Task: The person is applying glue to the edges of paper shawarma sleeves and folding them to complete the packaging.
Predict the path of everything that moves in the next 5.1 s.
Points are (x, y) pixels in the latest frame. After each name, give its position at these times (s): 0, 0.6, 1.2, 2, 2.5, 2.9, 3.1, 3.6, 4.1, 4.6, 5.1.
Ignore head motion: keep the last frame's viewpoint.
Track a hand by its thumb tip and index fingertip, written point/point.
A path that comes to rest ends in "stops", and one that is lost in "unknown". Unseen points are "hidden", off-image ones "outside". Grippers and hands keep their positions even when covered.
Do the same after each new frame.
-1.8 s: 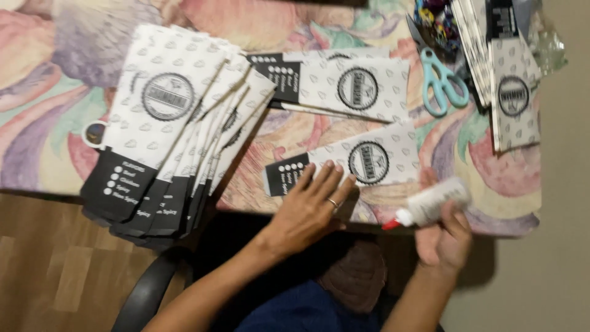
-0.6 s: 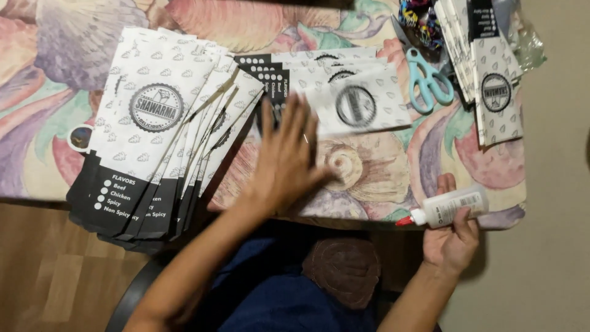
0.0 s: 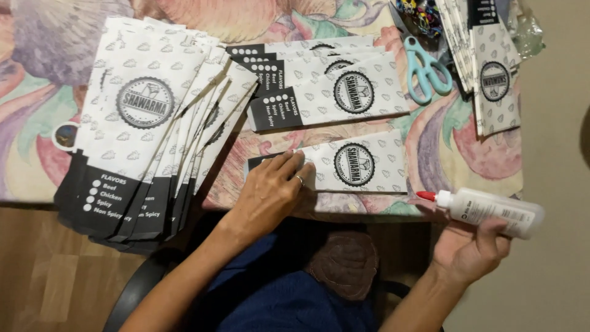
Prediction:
white glue bottle with red tip: (487, 211) (478, 221) (479, 224) (440, 209) (430, 207) (406, 205) (357, 202) (310, 196) (320, 218) (400, 218) (403, 215)
left hand: (302, 180)/(309, 165) (294, 181)/(311, 165) (315, 187)/(317, 186) (316, 153)/(310, 164) (319, 145)/(309, 159) (321, 146)/(313, 150) (321, 145)/(312, 145) (322, 141)/(310, 146) (311, 185)/(307, 186) (303, 188)/(313, 184) (277, 226)/(239, 179)
right hand: (503, 216)/(513, 200) (479, 215)/(502, 221) (481, 219)/(494, 224) (435, 208)/(461, 210) (428, 207)/(451, 208) (399, 206)/(432, 206) (348, 206)/(373, 201) (305, 205)/(323, 199) (322, 222)/(326, 191) (418, 217)/(410, 197) (417, 212)/(412, 186)

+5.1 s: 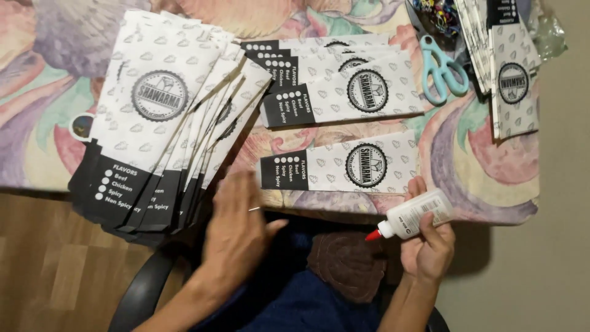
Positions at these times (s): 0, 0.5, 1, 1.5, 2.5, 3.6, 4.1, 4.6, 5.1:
white glue bottle with red tip: (415, 215) (439, 216) (441, 217) (438, 217) (461, 204) (401, 196) (330, 190) (338, 213) (412, 208)
black and white shawarma sleeve: (343, 167) (343, 170) (115, 88) (138, 111) stops
black and white shawarma sleeve: (344, 95) (344, 95) (344, 95) (342, 94) (346, 157) (343, 150) (345, 150) (340, 161) (338, 161)
left hand: (288, 222)/(251, 174) (317, 166)/(310, 160) (89, 146)/(103, 102) (296, 124)/(317, 93) (304, 159)/(297, 163) (307, 144)/(304, 145) (306, 140)/(304, 142) (315, 169)/(304, 175) (306, 215)/(315, 172)
right hand: (430, 213)/(425, 187) (452, 214)/(447, 193) (454, 215)/(451, 191) (451, 216)/(451, 192) (457, 204)/(494, 208) (388, 199)/(433, 196) (320, 197)/(340, 188) (341, 222)/(350, 181) (425, 206)/(423, 181)

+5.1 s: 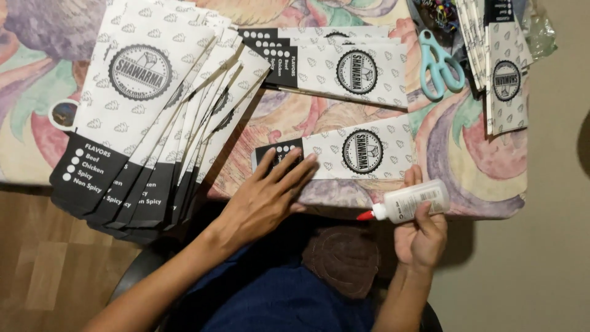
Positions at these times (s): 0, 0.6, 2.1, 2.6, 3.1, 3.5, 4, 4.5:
white glue bottle with red tip: (411, 202) (430, 204) (477, 223) (489, 225) (472, 214) (446, 207) (367, 193) (328, 180)
black and white shawarma sleeve: (338, 155) (336, 164) (135, 96) stops
black and white shawarma sleeve: (334, 71) (334, 71) (345, 160) (346, 161) (351, 154) (353, 153) stops
left hand: (306, 209)/(317, 165) (311, 196)/(331, 173) (308, 169)/(322, 152) (305, 169)/(318, 163) (307, 135)/(305, 150) (317, 136)/(305, 154) (322, 138)/(312, 138) (309, 144)/(313, 141)
right hand: (426, 201)/(422, 175) (447, 207)/(441, 184) (498, 230)/(476, 200) (486, 219)/(501, 228) (467, 208)/(492, 215) (442, 205)/(466, 209) (355, 199)/(384, 192) (316, 189)/(336, 180)

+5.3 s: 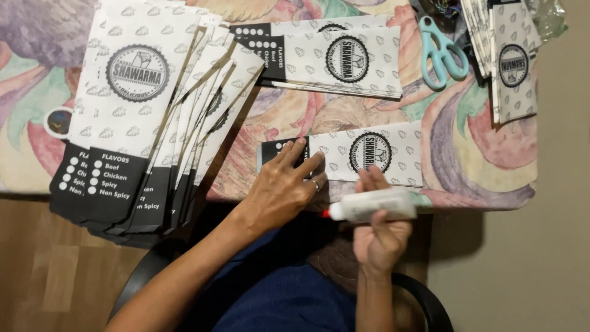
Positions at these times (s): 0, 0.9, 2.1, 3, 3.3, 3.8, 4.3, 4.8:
white glue bottle with red tip: (373, 207) (418, 211) (447, 215) (458, 220) (496, 220) (457, 197) (434, 195) (352, 182)
black and white shawarma sleeve: (346, 156) (345, 157) (134, 104) stops
black and white shawarma sleeve: (324, 60) (324, 60) (324, 60) (346, 149) (348, 152) (350, 147) (354, 146) (356, 142)
left hand: (318, 178)/(327, 176) (283, 197)/(280, 175) (97, 117)/(65, 105) (310, 171)/(324, 146) (310, 168)/(326, 154) (321, 137)/(309, 148) (322, 138)/(313, 142) (324, 129)/(316, 125)
right hand: (381, 209)/(387, 181) (435, 210)/(433, 186) (464, 216)/(458, 190) (478, 225)/(469, 193) (503, 221)/(516, 210) (451, 194)/(473, 199) (423, 196)/(467, 195) (339, 189)/(363, 181)

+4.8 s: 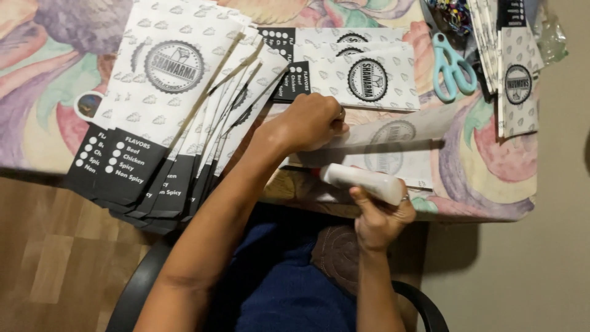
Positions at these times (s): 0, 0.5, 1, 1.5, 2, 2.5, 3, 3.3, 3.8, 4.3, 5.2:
white glue bottle with red tip: (363, 183) (377, 204) (434, 217) (422, 211) (478, 175) (471, 168) stops
black and white shawarma sleeve: (367, 146) (362, 154) (359, 154) (359, 153) (361, 154) (361, 151) (363, 152) (360, 155) (360, 156) (356, 155) (320, 178)
left hand: (340, 129)/(332, 126) (331, 162)/(341, 159) (328, 173)/(339, 171) (338, 173)/(343, 172) (338, 173)/(344, 173) (337, 173)/(344, 172) (341, 178)/(348, 171) (331, 187)/(343, 169) (375, 169)/(369, 134) (335, 172)/(305, 130) (277, 191)/(288, 184)
right hand: (351, 188)/(374, 181) (373, 210)/(395, 193) (448, 220)/(443, 195) (433, 209)/(432, 183) (467, 173)/(496, 159) (412, 179)/(414, 178) (407, 177)/(410, 166) (389, 175)/(387, 146) (394, 179)/(401, 144) (356, 175)/(373, 135) (369, 109)/(366, 91)

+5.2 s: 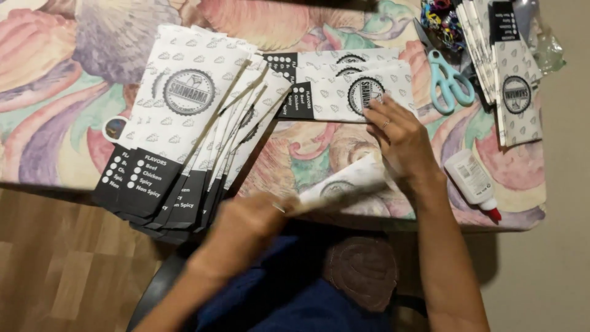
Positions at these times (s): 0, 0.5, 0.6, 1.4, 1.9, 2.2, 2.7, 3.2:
white glue bottle with red tip: (471, 181) (471, 181) (469, 175) (469, 201) (459, 199) (476, 201) (371, 200) (376, 193)
black and white shawarma sleeve: (323, 196) (187, 119) stops
black and white shawarma sleeve: (345, 98) (353, 167) (353, 167) (358, 167) (358, 160) (357, 158) (350, 154) (355, 165)
left hand: (280, 209)/(291, 202) (167, 131)/(158, 129) (239, 157)/(259, 137) (304, 168)/(310, 171) (318, 157)/(314, 163) (319, 156)/(315, 157) (313, 146)/(310, 151) (314, 169)/(312, 162)
right hand: (368, 128)/(363, 111) (426, 187)/(418, 170) (464, 179)/(473, 160) (465, 202)/(497, 204) (456, 200)/(492, 198) (471, 197)/(508, 201) (361, 208)/(391, 195) (380, 198)/(419, 191)

